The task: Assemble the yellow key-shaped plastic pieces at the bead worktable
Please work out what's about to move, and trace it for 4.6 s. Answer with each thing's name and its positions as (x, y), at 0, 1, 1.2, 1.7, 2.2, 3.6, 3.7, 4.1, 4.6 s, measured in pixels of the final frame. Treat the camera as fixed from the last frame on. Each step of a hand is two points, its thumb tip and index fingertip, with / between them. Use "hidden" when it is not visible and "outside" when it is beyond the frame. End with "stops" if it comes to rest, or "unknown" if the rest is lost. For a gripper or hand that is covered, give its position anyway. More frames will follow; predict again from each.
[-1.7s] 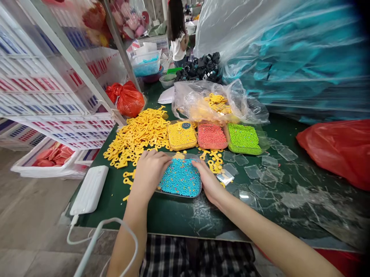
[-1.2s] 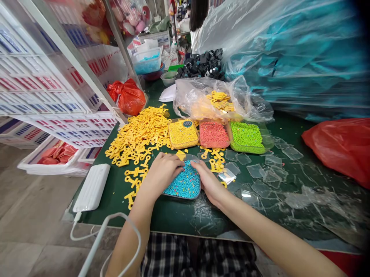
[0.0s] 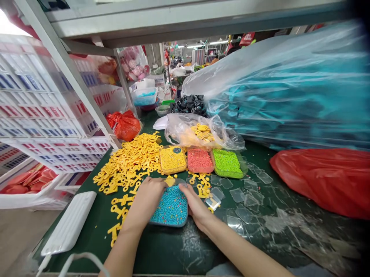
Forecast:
clear tray of blue beads: (170, 206) (171, 204) (168, 203) (172, 204) (168, 204) (167, 197) (168, 194) (170, 188) (168, 189)
left hand: (164, 188)/(166, 192) (174, 193)/(178, 194) (160, 187)/(164, 186) (179, 204)/(180, 200) (162, 190)/(164, 187) (156, 175)/(158, 172) (151, 171)/(154, 168) (152, 169)/(156, 167) (150, 172)/(152, 167)
right hand: (177, 183)/(178, 187) (179, 180)/(178, 184) (180, 179)/(179, 184) (180, 179)/(179, 183) (179, 180)/(178, 184) (179, 182)/(182, 182) (179, 186)/(184, 183) (184, 193)/(185, 176) (185, 181)/(179, 177)

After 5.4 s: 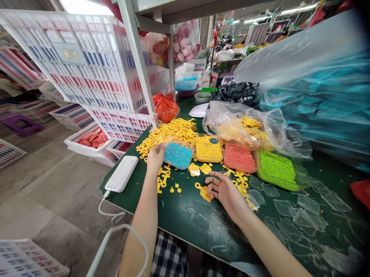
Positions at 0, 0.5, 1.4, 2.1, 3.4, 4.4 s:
left hand: (164, 145)/(165, 143) (173, 142)/(175, 149) (174, 161)/(175, 163) (186, 159)/(182, 161) (215, 187)/(216, 189) (226, 185)/(225, 185)
right hand: (216, 172)/(210, 174) (208, 177)/(208, 179) (220, 175)/(220, 178) (215, 180)/(217, 183) (212, 199)/(216, 189) (248, 167)/(243, 167)

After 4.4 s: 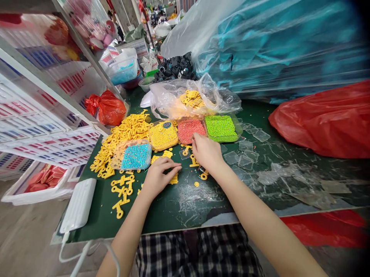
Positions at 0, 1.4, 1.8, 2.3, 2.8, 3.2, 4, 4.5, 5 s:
left hand: (180, 166)/(182, 166) (201, 170)/(200, 171) (160, 157)/(160, 160) (172, 173)/(172, 175) (165, 167)/(166, 169) (133, 157)/(132, 161) unknown
right hand: (194, 141)/(193, 142) (195, 138)/(194, 138) (194, 140)/(194, 140) (192, 142)/(191, 143) (192, 142)/(191, 143) (188, 145)/(188, 146) (186, 150)/(183, 148) (184, 149)/(182, 148) (182, 170)/(179, 167)

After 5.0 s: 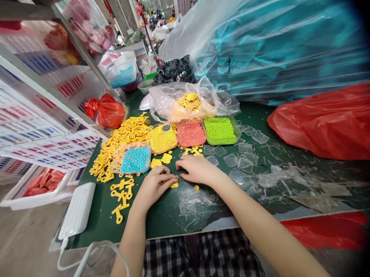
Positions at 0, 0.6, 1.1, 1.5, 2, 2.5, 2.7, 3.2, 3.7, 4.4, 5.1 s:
left hand: (176, 180)/(177, 180) (176, 180)/(179, 177) (174, 180)/(177, 177) (173, 181)/(177, 176) (170, 175)/(172, 173) (170, 128)/(167, 124) (196, 135)/(195, 135) (198, 139)/(196, 141) (177, 166)/(176, 167) (175, 183)/(177, 183) (176, 179)/(176, 181)
right hand: (181, 173)/(179, 170) (177, 187)/(178, 177) (175, 188)/(177, 177) (175, 188)/(177, 177) (176, 188)/(177, 176) (176, 189)/(178, 175) (176, 188)/(177, 174) (177, 187)/(178, 173) (175, 188)/(177, 175) (180, 181)/(177, 177) (181, 176)/(181, 177)

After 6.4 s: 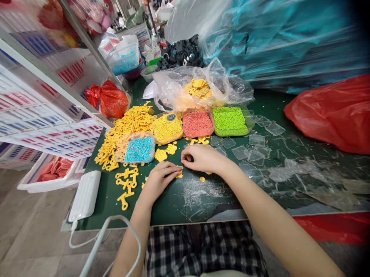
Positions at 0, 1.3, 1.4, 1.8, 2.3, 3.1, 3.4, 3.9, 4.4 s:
left hand: (181, 172)/(184, 171) (182, 174)/(181, 174) (182, 174)/(181, 174) (180, 168)/(178, 169) (196, 122)/(191, 125) (224, 128)/(224, 129) (228, 125)/(225, 128) (195, 158)/(191, 159) (181, 178)/(183, 178)
right hand: (185, 161)/(185, 165) (187, 159)/(186, 161) (187, 159)/(186, 161) (196, 150)/(196, 154) (257, 110)/(255, 111) (252, 119)/(247, 123) (253, 119)/(247, 124) (251, 121)/(246, 126) (248, 120)/(257, 114)

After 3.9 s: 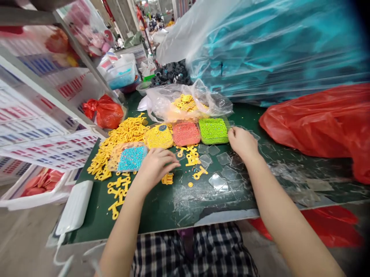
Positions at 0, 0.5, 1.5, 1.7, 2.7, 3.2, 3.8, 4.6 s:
small clear plastic cover: hidden hidden hidden hidden hidden hidden (226, 156) (161, 159)
left hand: (181, 165)/(179, 166) (170, 184)/(172, 184) (165, 179)/(169, 177) (169, 183)/(172, 180) (167, 178)/(172, 176) (219, 127)/(212, 130) (229, 161)/(230, 155) (165, 165)/(167, 153)
right hand: (231, 131)/(228, 135) (228, 130)/(236, 124) (228, 131)/(235, 126) (229, 131)/(234, 126) (230, 129)/(232, 130) (231, 127)/(230, 130) (231, 127)/(230, 130) (164, 169)/(168, 166)

